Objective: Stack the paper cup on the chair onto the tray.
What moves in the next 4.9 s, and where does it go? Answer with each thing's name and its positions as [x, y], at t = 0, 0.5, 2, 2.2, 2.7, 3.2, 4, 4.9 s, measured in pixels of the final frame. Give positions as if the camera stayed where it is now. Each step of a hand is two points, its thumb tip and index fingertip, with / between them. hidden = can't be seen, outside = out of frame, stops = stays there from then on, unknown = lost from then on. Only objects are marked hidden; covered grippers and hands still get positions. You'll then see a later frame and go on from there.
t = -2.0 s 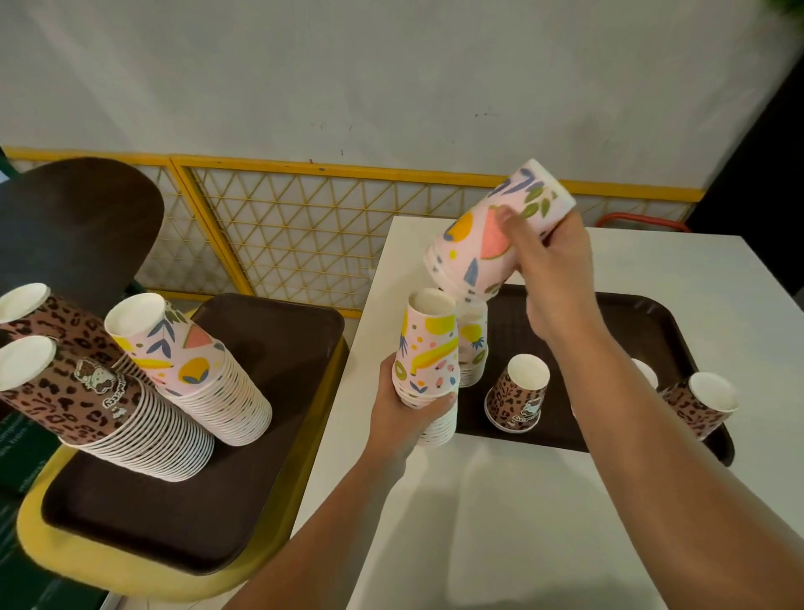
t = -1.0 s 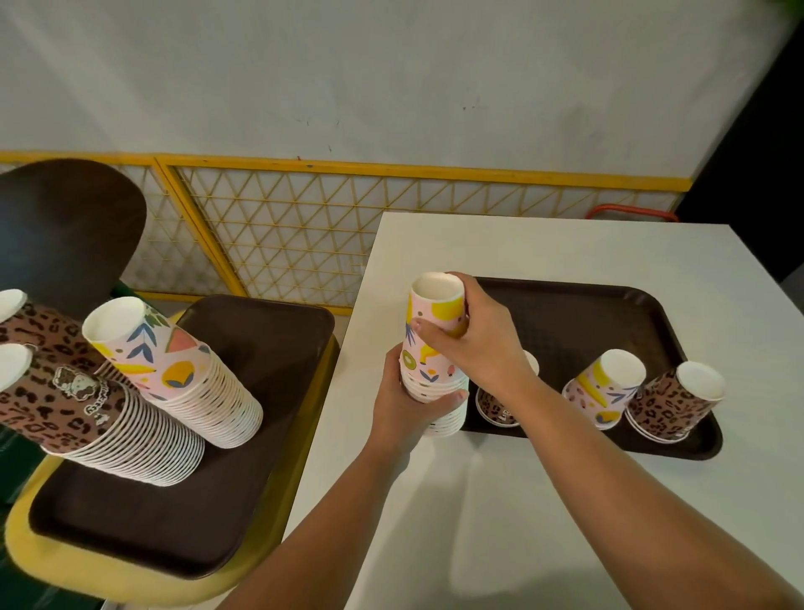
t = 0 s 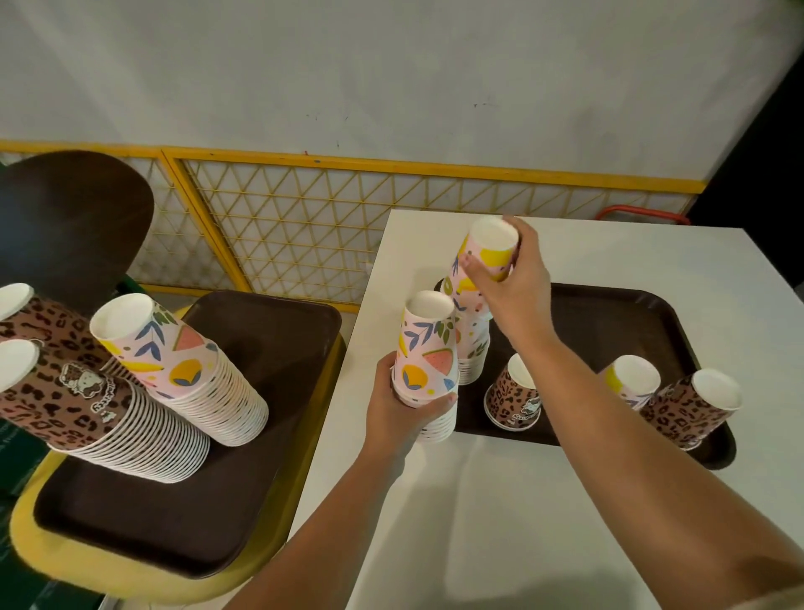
stack of pink fruit-print paper cups: [427, 369] [446, 378] [445, 368] [454, 376] [455, 370] [454, 377] [449, 357] [451, 360]
few pink fruit-print paper cups: [480, 268] [473, 283] hidden hidden hidden hidden hidden hidden
few pink fruit-print paper cups: hidden hidden [444, 343] [456, 341] [458, 330] [468, 271] [474, 271] hidden
few pink fruit-print paper cups: hidden hidden hidden hidden hidden hidden [447, 337] [490, 227]
left hand: [453, 404]/[415, 354] [481, 401]/[434, 344] [472, 396]/[437, 356] [486, 395]/[444, 344] [483, 397]/[445, 344] [488, 404]/[447, 356] [478, 392]/[441, 348] [474, 402]/[437, 358]
right hand: [463, 253]/[501, 218] [423, 340]/[452, 291] [435, 312]/[471, 265] [427, 340]/[461, 287] [435, 326]/[464, 277] [457, 265]/[483, 231] [427, 330]/[470, 267] [460, 230]/[511, 186]

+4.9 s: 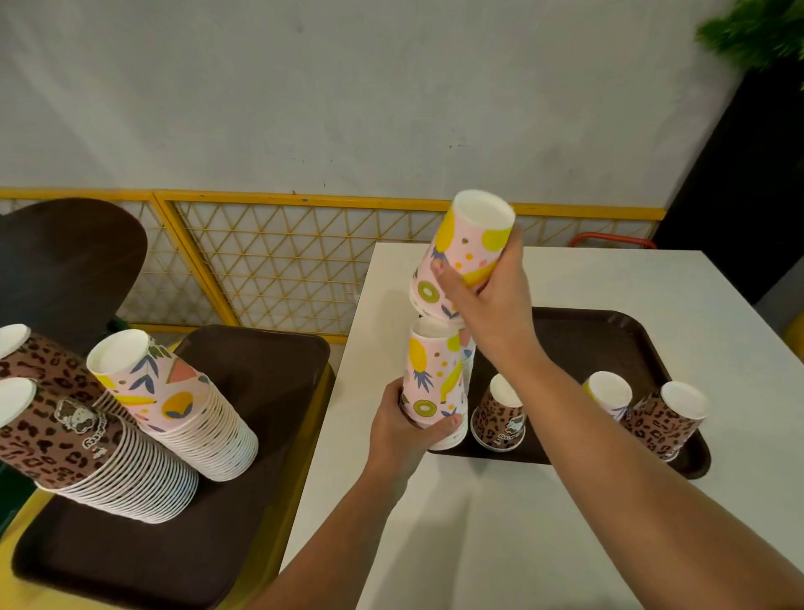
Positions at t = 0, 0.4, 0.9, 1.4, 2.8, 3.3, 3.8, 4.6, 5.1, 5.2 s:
stack of pink fruit-print paper cups: [435, 382] [424, 377] [438, 379] [450, 380] [447, 382] [451, 398] [430, 382] [497, 164] [451, 275] [450, 287]
few pink fruit-print paper cups: [461, 258] [460, 266] [449, 288] [449, 288] hidden hidden hidden hidden hidden hidden
few pink fruit-print paper cups: hidden hidden hidden hidden [447, 346] [456, 307] [457, 230] [460, 303] hidden hidden
left hand: [459, 422]/[422, 382] [451, 417]/[413, 376] [470, 409]/[431, 363] [484, 414]/[444, 362] [483, 406]/[443, 352] [477, 435]/[451, 386] [458, 432]/[428, 387] [482, 241]/[446, 172] [412, 265]/[412, 262] [427, 268]/[424, 271]
right hand: [435, 261]/[477, 221] [435, 270]/[477, 228] [407, 367]/[452, 306] [422, 350]/[457, 313] [414, 358]/[455, 300] [430, 311]/[466, 280] [424, 229]/[473, 190] [458, 196]/[497, 152] [427, 294]/[455, 253] [424, 309]/[451, 267]

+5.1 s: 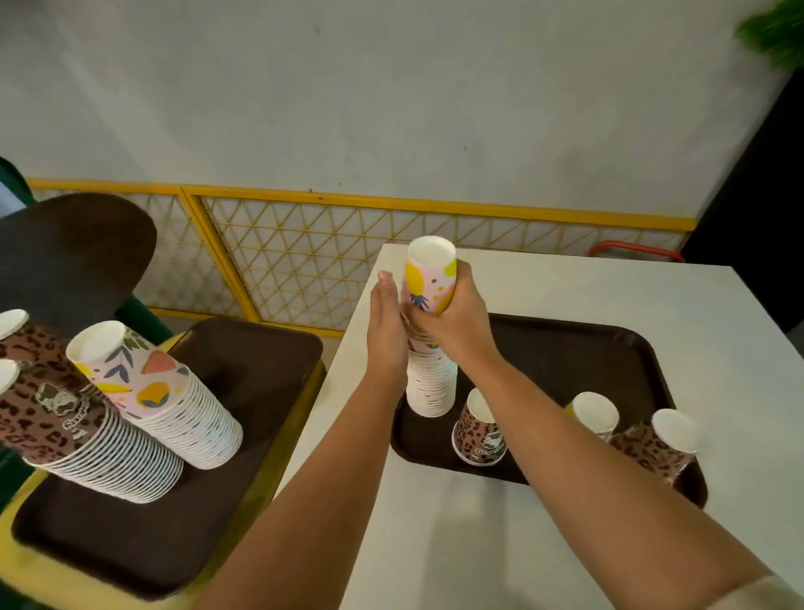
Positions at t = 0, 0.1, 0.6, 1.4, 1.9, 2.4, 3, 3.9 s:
stack of leopard-print paper cups: [78, 433] [78, 433] [78, 433] [78, 433] [83, 436] [120, 442] [180, 434] [478, 430]
left hand: [384, 271]/[392, 268] [396, 276]/[405, 277] [327, 310]/[356, 297] [36, 405]/outside [112, 465]/[46, 419] [154, 483]/[112, 438] [207, 523]/[146, 470] [522, 526]/[467, 437]
right hand: [402, 301]/[435, 261] [400, 316]/[432, 274] [390, 297]/[451, 243] outside outside/[2, 371] outside/[24, 391] [50, 418]/[99, 344] [459, 400]/[495, 337]

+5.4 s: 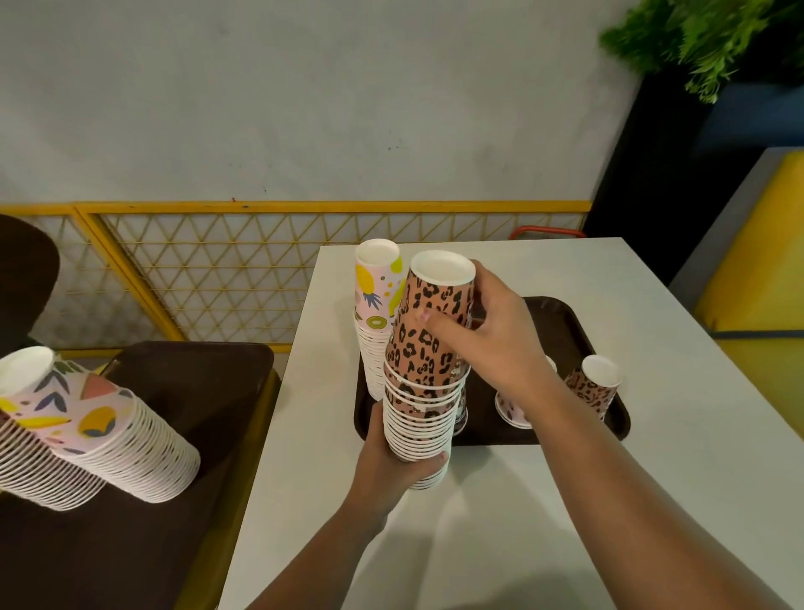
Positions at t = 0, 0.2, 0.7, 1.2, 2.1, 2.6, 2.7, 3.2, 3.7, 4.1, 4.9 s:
stack of leopard-print paper cups: [422, 400] [419, 404] [404, 400] [378, 392] [412, 407] [395, 397] [389, 393] [397, 388] [414, 387] [411, 400] [405, 405]
few leopard-print paper cups: [431, 325] [428, 322] [492, 270] [455, 353] [449, 375] [446, 387] [446, 387] hidden hidden hidden hidden
few leopard-print paper cups: hidden hidden [405, 362] [374, 354] [412, 341] [478, 281] [471, 303] [450, 380] stops
few leopard-print paper cups: hidden hidden hidden hidden hidden [395, 362] [388, 357] [396, 353] [415, 347] [414, 335] [461, 280]
left hand: [451, 462]/[412, 392] [449, 462]/[410, 395] [438, 467]/[392, 402] [423, 454]/[373, 395] [448, 454]/[403, 390] [430, 454]/[385, 398] [426, 448]/[380, 395] [434, 445]/[387, 388] [447, 446]/[402, 386] [445, 448]/[401, 387] [441, 453]/[397, 395]
right hand: [415, 310]/[433, 264] [411, 307]/[429, 260] [510, 234]/[511, 228] [442, 345]/[473, 312] [403, 331]/[421, 289] [486, 259]/[502, 244] [472, 287]/[496, 262] [431, 332]/[467, 289] [403, 340]/[420, 293] [402, 324]/[419, 279] [474, 247]/[492, 221]

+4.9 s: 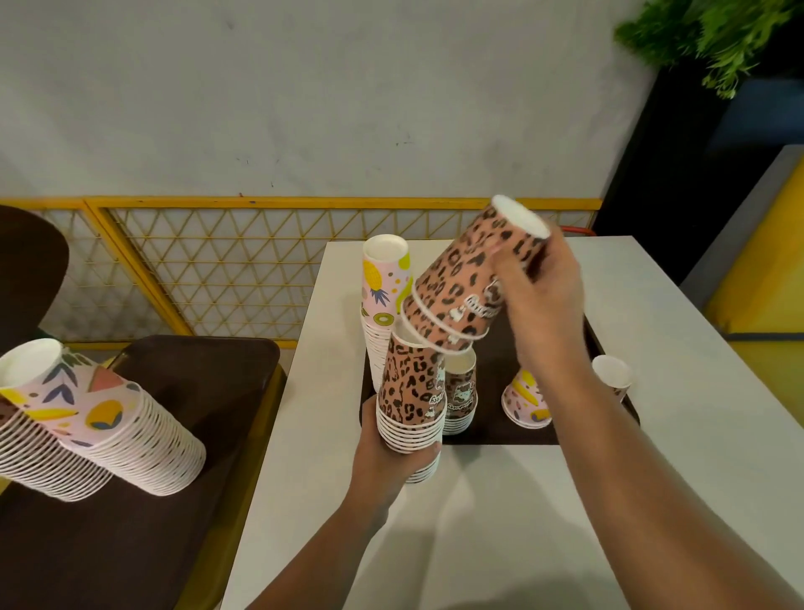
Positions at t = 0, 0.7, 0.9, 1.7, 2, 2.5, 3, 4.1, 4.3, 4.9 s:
stack of leopard-print paper cups: [412, 402] [407, 386] [415, 388] [405, 397] [409, 391] [417, 406] [411, 403] [421, 408] [422, 416] [405, 393]
few leopard-print paper cups: [472, 277] [457, 370] [457, 370] [457, 370] hidden hidden hidden hidden hidden hidden
few leopard-print paper cups: hidden [407, 354] [414, 354] [484, 279] [468, 336] [464, 353] [460, 370] hidden hidden hidden
few leopard-print paper cups: hidden hidden hidden [405, 372] [407, 366] [418, 363] [478, 276] hidden hidden hidden
few leopard-print paper cups: hidden hidden hidden hidden hidden hidden [412, 382] [424, 355] [438, 326] [458, 332]
left hand: [447, 452]/[403, 393] [447, 439]/[395, 382] [449, 438]/[401, 380] [441, 443]/[397, 392] [446, 438]/[397, 383] [457, 437]/[406, 380] [452, 448]/[402, 390] [458, 434]/[416, 371] [460, 440]/[420, 382] [447, 436]/[399, 383]
right hand: [485, 243]/[504, 217] [444, 326]/[476, 290] [404, 344]/[423, 295] [486, 258]/[512, 232] [452, 325]/[483, 289] [400, 358]/[413, 311] [482, 257]/[503, 229] [400, 354]/[426, 300] [420, 320]/[447, 277] [435, 330]/[470, 288]

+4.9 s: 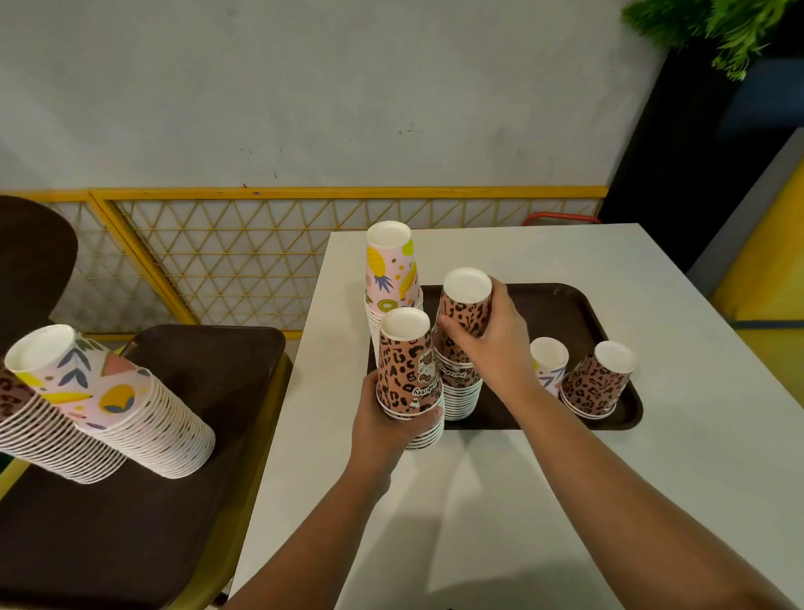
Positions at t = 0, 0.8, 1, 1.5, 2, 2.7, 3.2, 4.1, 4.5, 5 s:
stack of leopard-print paper cups: [408, 377] [423, 379] [426, 387] [428, 392] [426, 390] [422, 368] [442, 386] [430, 380] [443, 369] [474, 361]
few leopard-print paper cups: [461, 317] [475, 308] [475, 308] hidden hidden hidden hidden hidden hidden hidden
few leopard-print paper cups: [407, 360] [424, 344] [427, 342] [431, 330] [456, 286] [485, 321] [485, 321] hidden hidden hidden
few leopard-print paper cups: hidden hidden hidden hidden hidden [422, 354] [448, 354] [477, 268] [481, 300] [481, 300]
left hand: [450, 418]/[403, 368] [461, 402]/[416, 347] [459, 413]/[423, 355] [470, 413]/[423, 355] [464, 418]/[421, 369] [464, 410]/[415, 359] [485, 419]/[439, 349] [459, 428]/[422, 374] [482, 421]/[433, 363] [516, 433]/[462, 355]
right hand: [438, 316]/[473, 274] [394, 352]/[419, 287] [399, 345]/[423, 289] [404, 327]/[428, 276] [433, 283]/[461, 237] [448, 290]/[492, 244] [418, 350]/[444, 299] [451, 263]/[486, 226] [454, 324]/[484, 270] [445, 349]/[481, 296]

